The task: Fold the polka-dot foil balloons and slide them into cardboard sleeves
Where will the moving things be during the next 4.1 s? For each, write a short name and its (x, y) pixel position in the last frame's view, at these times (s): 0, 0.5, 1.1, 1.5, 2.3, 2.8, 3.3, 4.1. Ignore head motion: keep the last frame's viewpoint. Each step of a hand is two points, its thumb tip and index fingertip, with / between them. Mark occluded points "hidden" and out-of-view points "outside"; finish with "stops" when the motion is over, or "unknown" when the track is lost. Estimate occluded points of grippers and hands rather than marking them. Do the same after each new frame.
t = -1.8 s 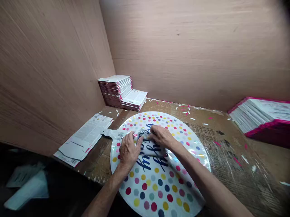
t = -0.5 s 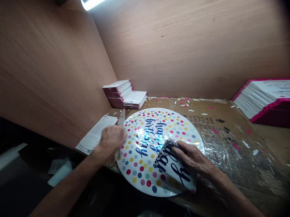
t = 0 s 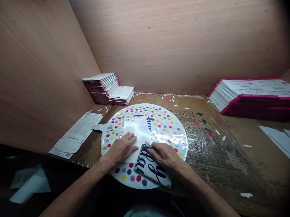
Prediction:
polka-dot foil balloon: (153, 165) (146, 161) (147, 144) (151, 157) hidden hidden hidden hidden
white cardboard sleeve: (136, 136) (133, 127) (136, 119) (140, 126) (166, 148) (170, 163) (173, 161) (167, 151)
left hand: (136, 148)/(136, 142) (131, 142)/(132, 145) (138, 135)/(135, 133) (125, 131)/(152, 133) (151, 139)/(147, 141) (170, 159)/(171, 149) (172, 160)/(172, 150) (163, 166)/(160, 162)
right hand: (150, 150)/(155, 155) (148, 145)/(150, 135) (151, 139)/(155, 130) (158, 169)/(149, 157) (167, 182)/(160, 173) (179, 177)/(176, 176) outside/(199, 212) (179, 176)/(180, 167)

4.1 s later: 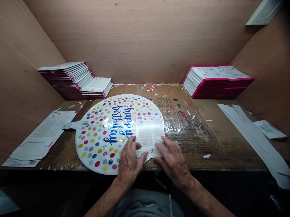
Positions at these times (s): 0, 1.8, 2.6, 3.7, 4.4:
white cardboard sleeve: (149, 137) (97, 86) stops
polka-dot foil balloon: (119, 130) (119, 130) (126, 129) (129, 128) (135, 132)
left hand: (144, 151)/(141, 148) (61, 96)/(57, 103) (78, 127)/(80, 130) (136, 148)/(133, 151) unknown

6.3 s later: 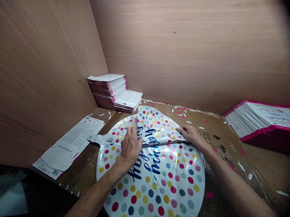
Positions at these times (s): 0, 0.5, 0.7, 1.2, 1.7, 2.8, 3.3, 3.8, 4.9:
polka-dot foil balloon: (159, 130) (159, 133) (157, 132) (161, 138) (168, 147) (140, 151) (146, 153) (147, 141) (151, 193)
left hand: (141, 135)/(138, 126) (154, 130)/(146, 122) (154, 126)/(147, 116) (145, 115)/(142, 113) (158, 168)/(165, 160) (131, 160)/(132, 147) (128, 162)/(140, 154) (138, 138)/(136, 138) (75, 156)/(71, 155)
right hand: (177, 127)/(182, 134) (172, 144)/(161, 131) (174, 141)/(163, 129) (187, 141)/(177, 137) (166, 193)/(164, 163) (142, 159)/(142, 149) (158, 168)/(150, 165) (157, 136)/(161, 140) (145, 170)/(156, 176)

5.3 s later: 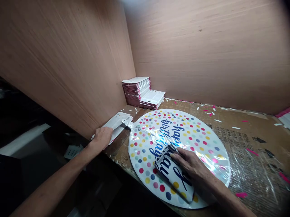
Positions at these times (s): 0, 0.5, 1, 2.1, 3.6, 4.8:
polka-dot foil balloon: (175, 172) (206, 196) (178, 174) (189, 161) hidden hidden
white cardboard sleeve: (113, 127) (167, 145) (166, 132) (179, 131) (186, 155) (199, 182)
left hand: (112, 133)/(111, 136) (171, 146)/(164, 147) (160, 149)/(161, 151) (179, 142)/(172, 138) (174, 151)/(172, 165) (206, 188)/(209, 186)
right hand: (172, 153)/(180, 162) (197, 172)/(202, 179) (180, 155)/(184, 145) (193, 174)/(206, 152) (193, 196)/(188, 179) outside

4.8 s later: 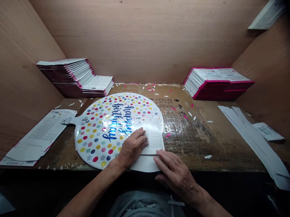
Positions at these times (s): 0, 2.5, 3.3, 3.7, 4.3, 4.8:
white cardboard sleeve: (148, 145) (97, 84) stops
polka-dot foil balloon: (119, 128) (119, 128) (126, 130) (129, 130) (126, 134) (129, 132)
left hand: (147, 145)/(150, 143) (61, 97)/(63, 107) (75, 127)/(81, 130) (79, 132)/(80, 131) (81, 114)/(83, 115) (97, 129)/(101, 129)

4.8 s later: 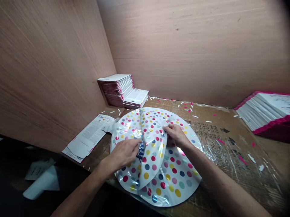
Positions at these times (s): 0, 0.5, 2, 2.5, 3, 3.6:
polka-dot foil balloon: (161, 154) (165, 152) (186, 152) (179, 154) (177, 127) (178, 132)
left hand: (134, 144)/(135, 143) (128, 138)/(121, 130) (175, 173)/(169, 184) (163, 146)/(167, 144) (155, 130)/(153, 132) (172, 135)/(166, 124)
right hand: (164, 127)/(167, 133) (185, 127)/(191, 128) (195, 150)/(185, 131) (199, 163)/(188, 162) (204, 130)/(201, 128) (212, 141)/(211, 133)

